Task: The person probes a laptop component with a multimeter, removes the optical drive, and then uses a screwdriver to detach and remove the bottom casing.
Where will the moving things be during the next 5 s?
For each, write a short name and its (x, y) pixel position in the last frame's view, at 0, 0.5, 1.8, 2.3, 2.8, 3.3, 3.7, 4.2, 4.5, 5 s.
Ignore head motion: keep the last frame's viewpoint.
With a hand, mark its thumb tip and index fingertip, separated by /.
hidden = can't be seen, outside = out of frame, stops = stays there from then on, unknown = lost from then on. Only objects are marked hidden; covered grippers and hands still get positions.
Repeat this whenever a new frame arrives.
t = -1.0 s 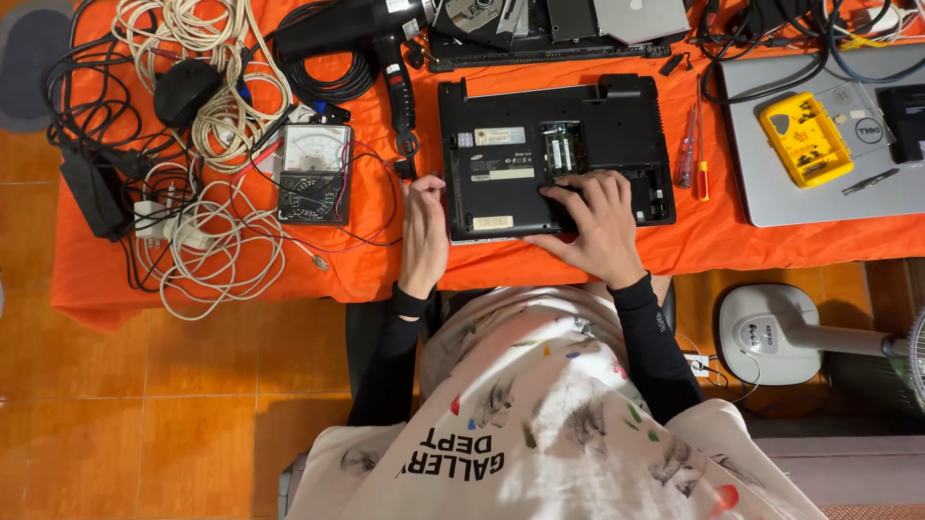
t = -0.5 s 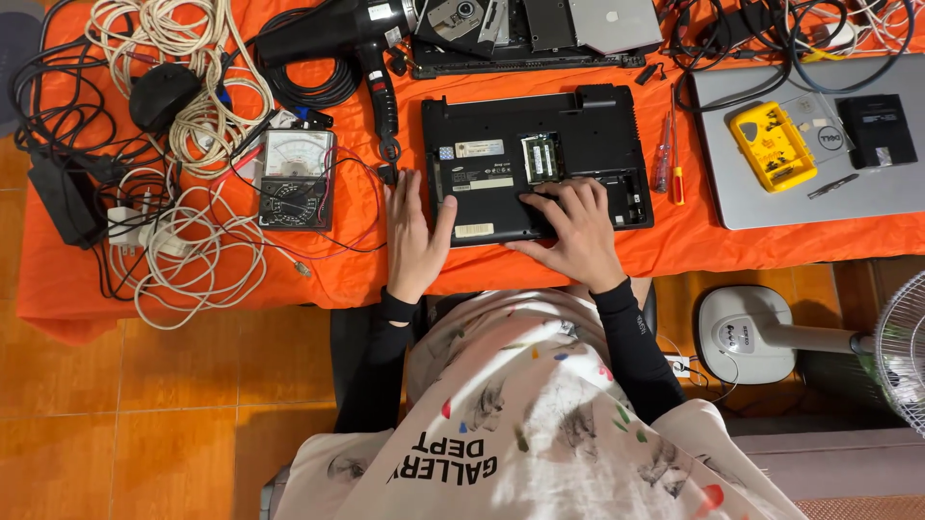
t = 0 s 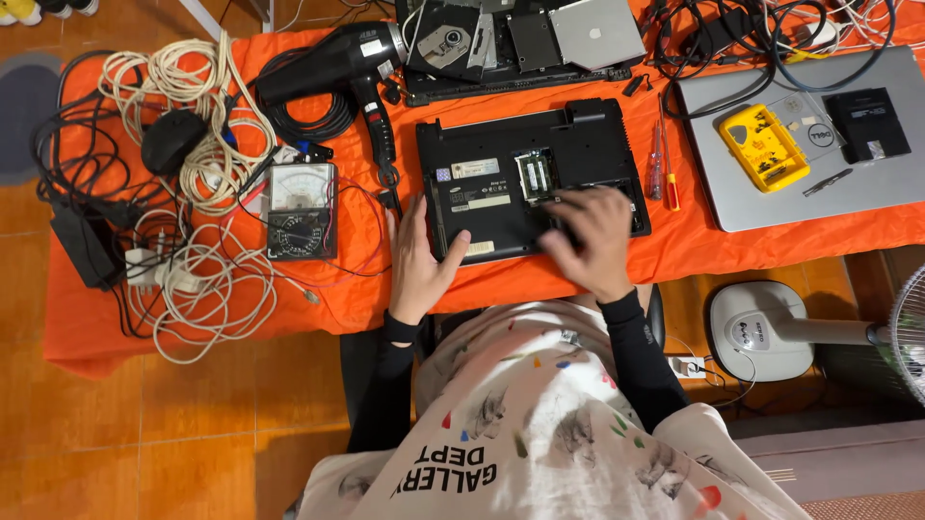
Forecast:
left hand: (465, 235)/(420, 195) (471, 237)/(426, 196) (465, 234)/(424, 203) (468, 243)/(426, 199) (467, 243)/(427, 200) (467, 242)/(427, 200) (468, 245)/(428, 198) (466, 246)/(427, 198) (465, 244)/(426, 196) (482, 259)/(425, 191)
right hand: (540, 235)/(551, 206) (629, 183)/(641, 163) (630, 189)/(632, 167) (631, 189)/(639, 163) (630, 191)/(632, 163) (631, 191)/(630, 167) (632, 190)/(629, 168) (631, 189)/(628, 168) (629, 187)/(626, 167) (638, 184)/(633, 162)

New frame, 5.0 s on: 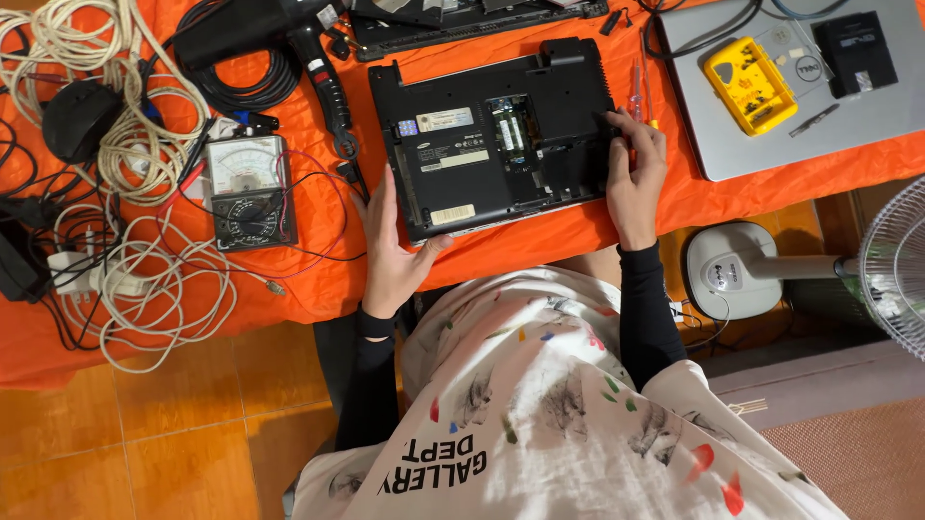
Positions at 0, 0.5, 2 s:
black laptop bottom casing: (497, 140) (505, 138) (808, 62)
left hand: (456, 237)/(386, 165) (459, 241)/(387, 167) (427, 211)/(395, 172)
right hand: (617, 143)/(612, 119) (501, 229)/(497, 143) (875, 121)/(849, 75)

